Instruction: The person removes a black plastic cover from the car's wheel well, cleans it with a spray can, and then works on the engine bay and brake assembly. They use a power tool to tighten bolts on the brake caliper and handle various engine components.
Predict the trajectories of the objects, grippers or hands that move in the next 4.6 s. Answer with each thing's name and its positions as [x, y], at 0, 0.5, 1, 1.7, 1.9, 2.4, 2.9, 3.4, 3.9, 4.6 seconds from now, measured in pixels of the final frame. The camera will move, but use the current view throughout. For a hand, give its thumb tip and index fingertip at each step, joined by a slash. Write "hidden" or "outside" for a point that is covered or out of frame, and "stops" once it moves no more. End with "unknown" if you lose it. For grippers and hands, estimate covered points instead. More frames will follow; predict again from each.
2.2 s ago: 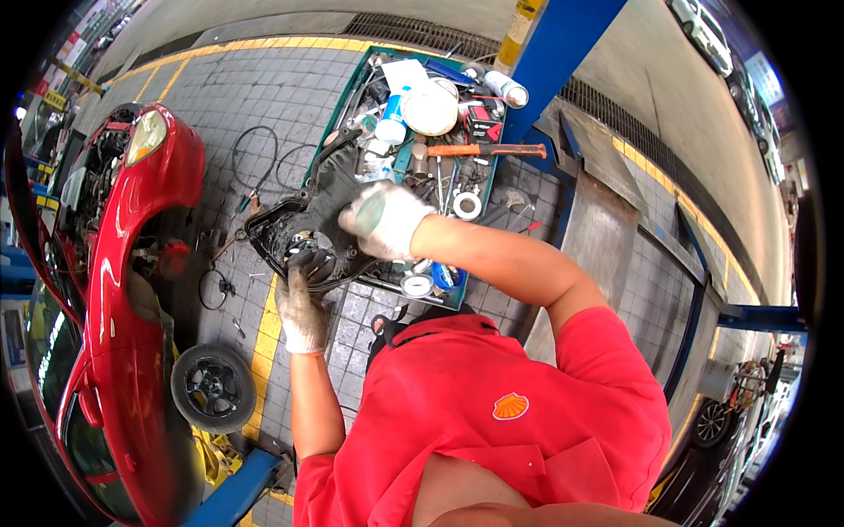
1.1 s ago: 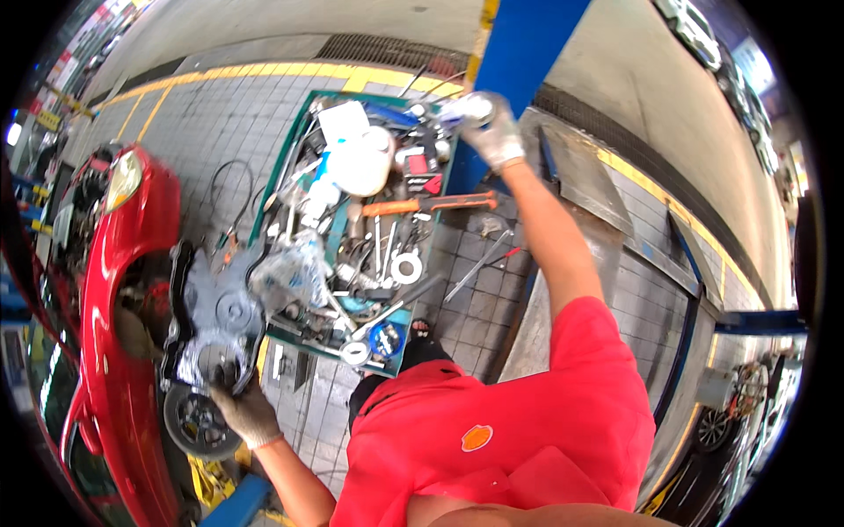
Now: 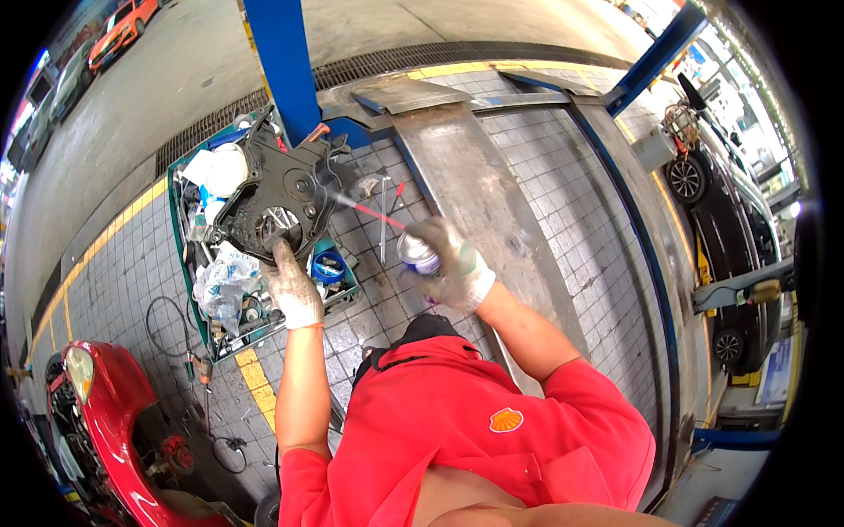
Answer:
black plastic timing cover: [280, 191] [310, 188] [319, 186] [312, 188] [313, 192] [346, 176] [386, 163] [395, 158] [388, 157] [379, 151]
blue and white spray can with red straw: [421, 258] [473, 241] [483, 232] [482, 236] [478, 232] [484, 215] [504, 196] [515, 184] [502, 194] [514, 220]
left hand: [275, 240]/[270, 232] [300, 234]/[288, 228] [308, 232]/[294, 230] [313, 225]/[300, 227] [316, 223]/[295, 225] [345, 202]/[323, 203] [379, 186]/[355, 185] [388, 180]/[360, 183] [380, 180]/[355, 188] [370, 175]/[343, 178]
right hand: [413, 276]/[412, 226] [447, 270]/[448, 221] [456, 259]/[455, 214] [456, 266]/[453, 219] [450, 262]/[446, 214] [457, 239]/[454, 194] [470, 212]/[474, 174] [479, 196]/[485, 160] [473, 211]/[475, 171] [496, 213]/[512, 194]

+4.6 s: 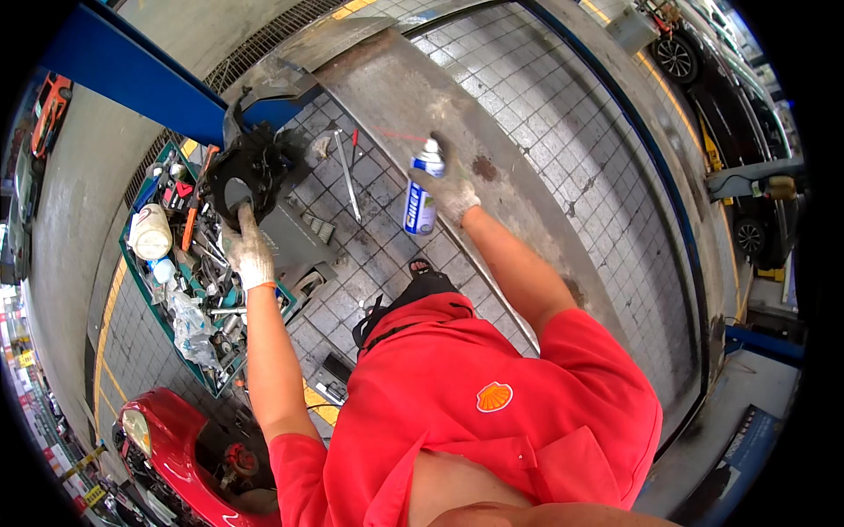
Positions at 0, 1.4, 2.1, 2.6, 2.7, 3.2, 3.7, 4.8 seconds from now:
black plastic timing cover: [251, 165] [226, 204] [219, 203] [233, 204] [234, 198] [231, 201] [216, 235] [131, 370]
blue and white spray can with red straw: [423, 191] [409, 214] [365, 243] [359, 237] [365, 231] [407, 211] [489, 216] [466, 184]
left hand: [244, 203]/[232, 207] [223, 250]/[213, 244] [222, 240]/[217, 243] [243, 255]/[223, 241] [242, 252]/[218, 240] [219, 244]/[217, 238] [202, 274]/[212, 257] [168, 404]/[161, 401]
right hand: [412, 176]/[434, 139] [399, 221]/[390, 171] [352, 264]/[333, 217] [356, 258]/[335, 206] [359, 250]/[341, 194] [396, 206]/[405, 163] [484, 210]/[501, 194] [464, 176]/[476, 157]

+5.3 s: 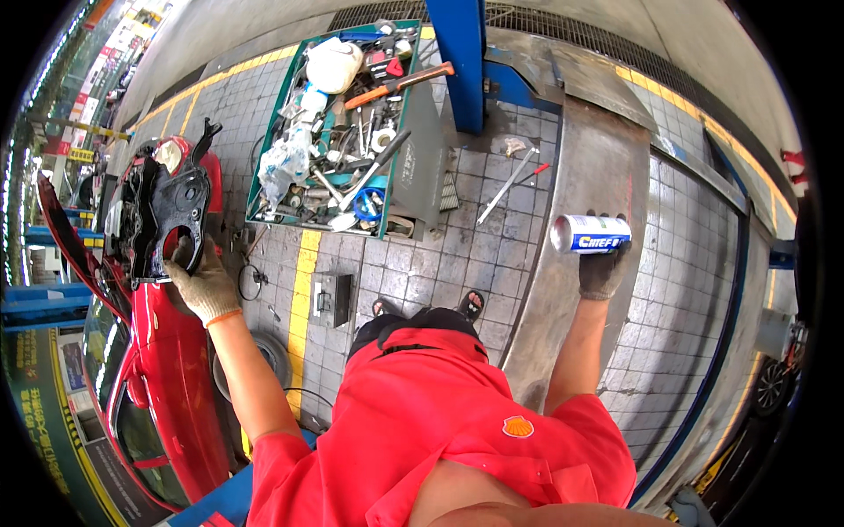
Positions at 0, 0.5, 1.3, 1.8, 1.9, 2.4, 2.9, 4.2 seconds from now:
black plastic timing cover: [169, 204] [179, 286] [190, 288] [167, 184] [167, 171] [193, 98] [218, 39] outside
blue and white spray can with red straw: [591, 235] [378, 238] [192, 232] [202, 146] [207, 133] [225, 76] [255, 28] outside
left hand: [166, 265]/[179, 243] [178, 324]/[187, 309] [186, 314]/[194, 306] [157, 205]/[167, 200] [158, 190]/[167, 186] [184, 115]/[191, 111] [211, 46]/[214, 50] outside
right hand: [627, 240]/[618, 215] [386, 212]/[396, 179] [188, 240]/[190, 213] [195, 145]/[208, 122] [200, 131]/[214, 109] [224, 65]/[237, 47] [252, 28]/[263, 15] outside

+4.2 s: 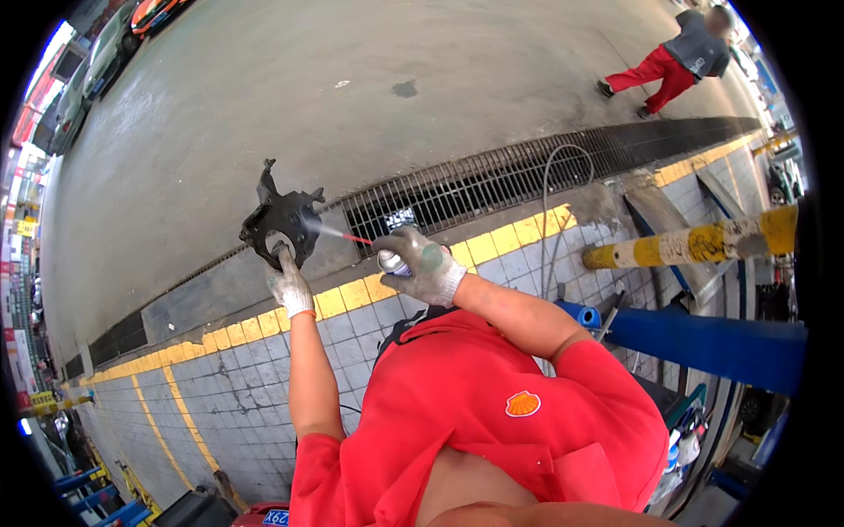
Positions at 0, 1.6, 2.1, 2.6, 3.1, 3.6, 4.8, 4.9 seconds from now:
black plastic timing cover: [283, 220] [296, 148] [295, 139] [300, 138] [285, 137] [280, 137] [273, 132] [272, 131]
blue and white spray can with red straw: [397, 263] [340, 135] [344, 133] [357, 133] [336, 134] [334, 118] [407, 130] [409, 132]
left hand: [280, 247]/[275, 251] [290, 161]/[288, 172] [286, 156]/[291, 161] [285, 154]/[290, 157] [273, 156]/[277, 157] [269, 154]/[274, 157] [257, 158]/[263, 161] [258, 157]/[262, 161]
right hand: [389, 279]/[380, 244] [327, 146]/[322, 117] [333, 148]/[327, 123] [346, 142]/[341, 118] [330, 140]/[324, 115] [322, 133]/[319, 107] [413, 102]/[412, 99] [416, 104]/[415, 100]

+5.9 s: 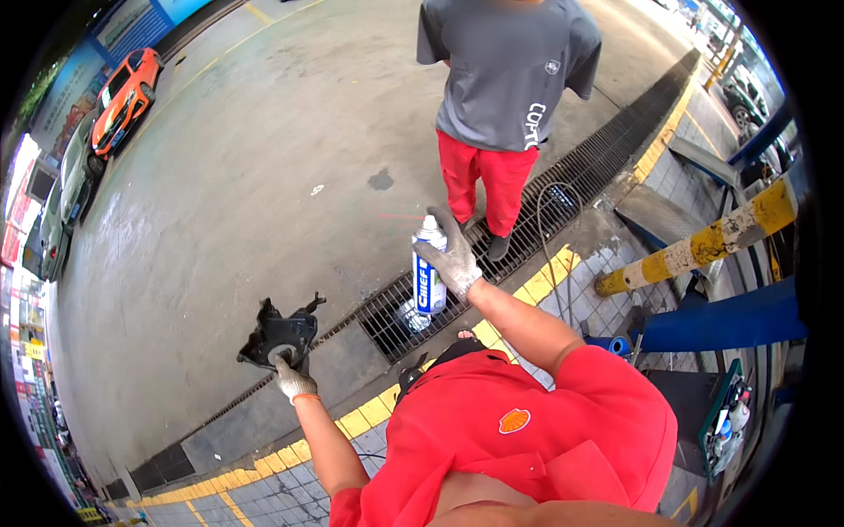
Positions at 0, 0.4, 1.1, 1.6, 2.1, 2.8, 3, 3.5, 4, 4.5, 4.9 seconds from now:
black plastic timing cover: [281, 335] [277, 339] [293, 287] [272, 267] [306, 275] [320, 278] [325, 280] [310, 303] [381, 307] [445, 303] [493, 342]
blue and white spray can with red straw: [430, 269] [418, 320] [384, 353] [408, 333] [404, 332] [412, 336] [416, 339] [462, 316] [539, 358] [515, 454] [498, 494]
left hand: [272, 356]/[280, 350] [276, 357]/[284, 355] [283, 335]/[296, 323] [262, 324]/[275, 307] [287, 335]/[303, 320] [298, 341]/[315, 329] [298, 343]/[314, 329] [297, 346]/[308, 337] [354, 324]/[372, 320] [417, 315]/[433, 318] [467, 341]/[479, 344]
right hand: [416, 249]/[430, 215] [401, 295]/[413, 273] [371, 324]/[356, 307] [368, 325]/[352, 302] [348, 313]/[349, 313] [358, 310]/[367, 322] [362, 317]/[373, 327] [436, 279]/[438, 300] [546, 317]/[537, 337] [545, 446]/[535, 450] [525, 495]/[519, 505]

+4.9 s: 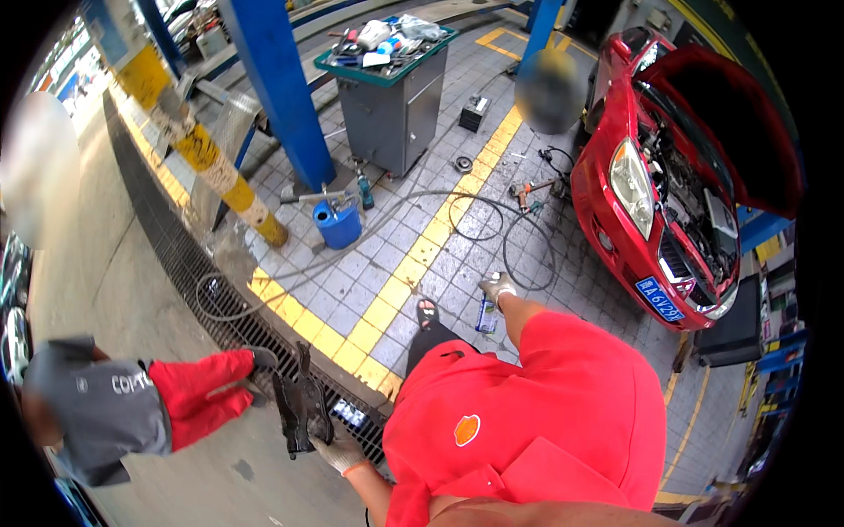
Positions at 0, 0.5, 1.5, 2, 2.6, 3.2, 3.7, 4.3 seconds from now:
black plastic timing cover: [303, 406] [327, 213] [368, 70] [331, 62] [330, 49] [343, 54] stops
blue and white spray can with red straw: [488, 311] [490, 192] [472, 70] [432, 15] [390, 22] stops
left hand: [308, 433]/[310, 418] [312, 251]/[322, 245] [346, 87]/[356, 89] [328, 72]/[332, 73] [335, 58]/[334, 61] [342, 66]/[348, 67] [356, 67]/[366, 72] [358, 70]/[376, 72]
right hand: [481, 283]/[497, 279] [493, 184]/[508, 179] [480, 70]/[495, 65] [432, 16]/[439, 8] [398, 20]/[408, 19] [444, 62]/[446, 64] [450, 85]/[452, 89] [444, 82]/[447, 87]

